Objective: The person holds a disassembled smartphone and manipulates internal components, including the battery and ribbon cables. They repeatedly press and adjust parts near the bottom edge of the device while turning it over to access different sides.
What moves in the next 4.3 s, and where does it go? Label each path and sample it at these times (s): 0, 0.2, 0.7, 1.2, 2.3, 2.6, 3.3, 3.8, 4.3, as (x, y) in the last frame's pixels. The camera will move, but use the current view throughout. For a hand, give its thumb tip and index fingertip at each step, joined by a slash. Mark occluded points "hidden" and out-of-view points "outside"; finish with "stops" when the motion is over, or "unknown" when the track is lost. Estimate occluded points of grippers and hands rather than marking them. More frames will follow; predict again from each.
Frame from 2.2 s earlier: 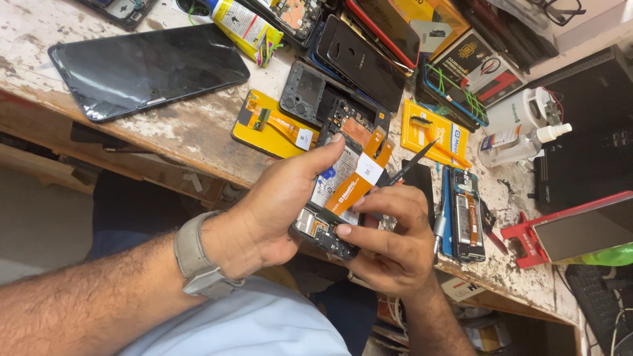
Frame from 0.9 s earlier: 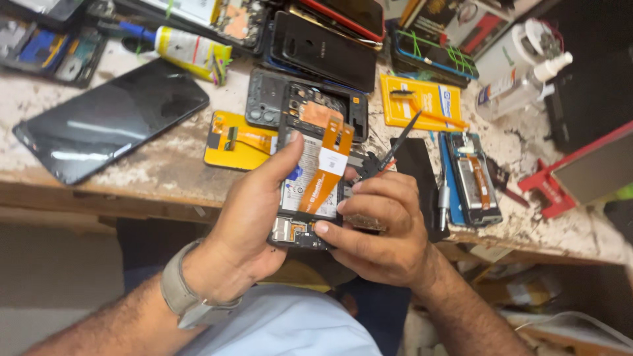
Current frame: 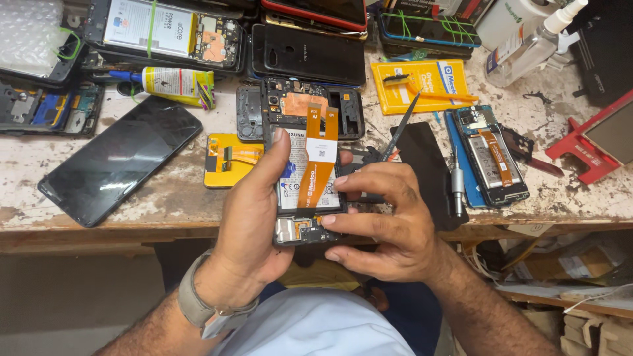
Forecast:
disassembled black smartphone with orange ribbon cable: (305, 163) (303, 163) (304, 162) (301, 162) (299, 161) (300, 161) (295, 159) (280, 161) (276, 163)
left hand: (275, 132)/(322, 131) (273, 134)/(321, 132) (276, 135)/(319, 133) (271, 135)/(320, 134) (270, 133)/(314, 127) (273, 133)/(316, 132) (267, 135)/(312, 130) (270, 171)/(301, 139) (282, 170)/(300, 137)
right hand: (329, 256)/(330, 222) (328, 255)/(328, 222) (327, 261)/(329, 219) (326, 262)/(335, 209) (328, 265)/(327, 215) (329, 261)/(328, 213) (321, 251)/(322, 212) (351, 225)/(367, 187) (320, 239)/(330, 191)

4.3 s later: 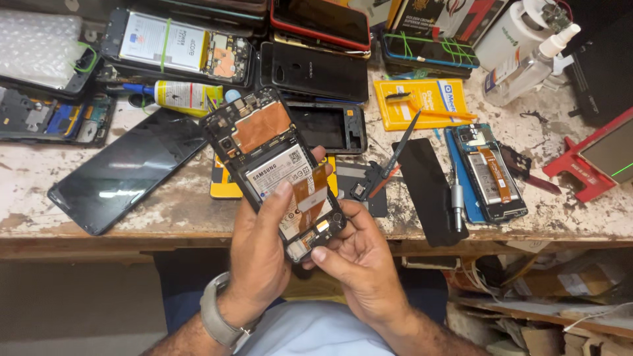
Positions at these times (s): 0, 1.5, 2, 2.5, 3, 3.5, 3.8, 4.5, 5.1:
disassembled black smartphone with orange ribbon cable: (276, 175) (309, 198) (307, 194) (313, 187) (311, 195) (319, 220) (315, 222) (310, 221) (309, 236)
left hand: (281, 183)/(300, 151) (318, 218)/(331, 187) (315, 213)/(325, 183) (317, 210)/(326, 181) (312, 218)/(321, 191) (324, 247)/(333, 217) (320, 244)/(330, 219) (317, 249)/(319, 218) (313, 243)/(322, 217)
right hand: (317, 251)/(328, 204) (323, 241)/(338, 177) (316, 261)/(337, 172) (320, 235)/(342, 169) (332, 223)/(342, 171) (333, 205)/(336, 173) (332, 209)/(333, 181) (326, 210)/(328, 178) (344, 213)/(351, 164)

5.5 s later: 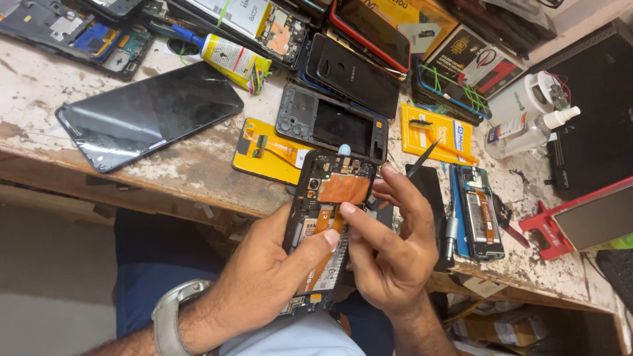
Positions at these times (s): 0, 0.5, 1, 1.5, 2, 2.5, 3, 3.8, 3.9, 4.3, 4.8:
disassembled black smartphone with orange ribbon cable: (321, 232) (324, 232) (324, 234) (323, 235) (321, 235) (324, 237) (319, 236) (309, 240) (310, 242) (306, 235) (306, 233)
left hand: (331, 237)/(343, 205) (330, 243)/(340, 218) (335, 238)/(344, 213) (332, 240)/(342, 200) (328, 243)/(337, 190) (328, 247)/(342, 202) (325, 247)/(337, 208) (279, 191)/(339, 197) (282, 191)/(340, 199) (268, 188)/(328, 190) (267, 186)/(340, 199)
right hand: (352, 224)/(347, 209) (353, 233)/(345, 211) (345, 232)/(343, 220) (344, 237)/(335, 215) (338, 239)/(333, 214) (342, 242)/(331, 218) (337, 241)/(327, 215) (335, 244)/(340, 214) (336, 246)/(340, 214) (344, 244)/(362, 202) (355, 239)/(378, 206)

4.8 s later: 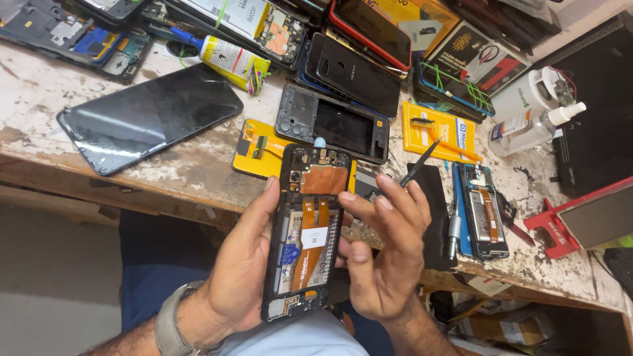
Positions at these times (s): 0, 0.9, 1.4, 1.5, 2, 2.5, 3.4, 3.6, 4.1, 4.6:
disassembled black smartphone with orange ribbon cable: (307, 233) (316, 234) (331, 263) (332, 261) (327, 259) (321, 261) (316, 264) (317, 264) (312, 264) (311, 257)
left hand: (267, 187)/(340, 199) (239, 246)/(296, 211) (327, 246)/(333, 223) (330, 246)/(335, 221) (328, 248)/(333, 218) (322, 252)/(323, 222) (313, 256)/(314, 229) (316, 255)/(318, 223) (314, 234)/(310, 228) (317, 225)/(295, 232)
right hand: (355, 239)/(377, 207) (375, 218)/(389, 171) (360, 242)/(379, 188) (353, 238)/(374, 188) (347, 226)/(356, 198) (340, 228)/(347, 200) (336, 232)/(340, 203) (337, 231)/(340, 205) (332, 231)/(336, 205) (338, 231)/(337, 202)

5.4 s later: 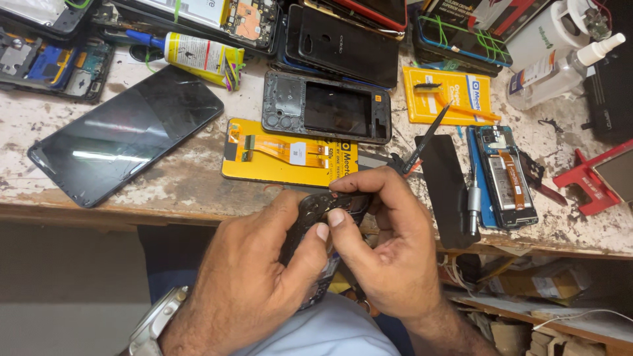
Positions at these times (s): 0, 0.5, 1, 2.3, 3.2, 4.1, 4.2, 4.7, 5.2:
disassembled black smartphone with orange ribbon cable: (315, 251) (313, 260) (313, 259) (296, 252) (230, 134) (307, 152) (308, 154) (311, 160) (311, 163)
left hand: (320, 231)/(311, 218) (321, 238)/(311, 216) (320, 241)/(315, 214) (306, 224)/(286, 209) (206, 93)/(277, 59) (265, 71)/(331, 87) (268, 72)/(335, 90) (281, 80)/(324, 112) (282, 89)/(324, 119)
right hand: (334, 214)/(341, 189) (338, 211)/(340, 173) (334, 224)/(336, 188) (328, 205)/(333, 180) (356, 236)/(317, 192) (343, 219)/(350, 177) (343, 223)/(349, 180) (345, 225)/(347, 185) (343, 230)/(345, 187)

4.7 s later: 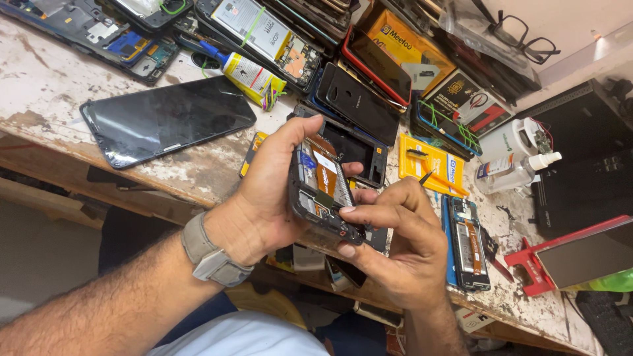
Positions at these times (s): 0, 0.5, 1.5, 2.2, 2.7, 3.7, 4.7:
left hand: (313, 117)/(339, 151) (309, 124)/(336, 157) (307, 125)/(335, 154) (309, 127)/(339, 157) (306, 128)/(339, 159) (317, 134)/(341, 163) (313, 134)/(347, 163)
right hand: (337, 249)/(348, 212) (334, 253)/(345, 214) (337, 249)/(347, 212) (339, 249)/(349, 208) (340, 250)/(346, 210) (335, 263)/(342, 225) (342, 255)/(348, 215)

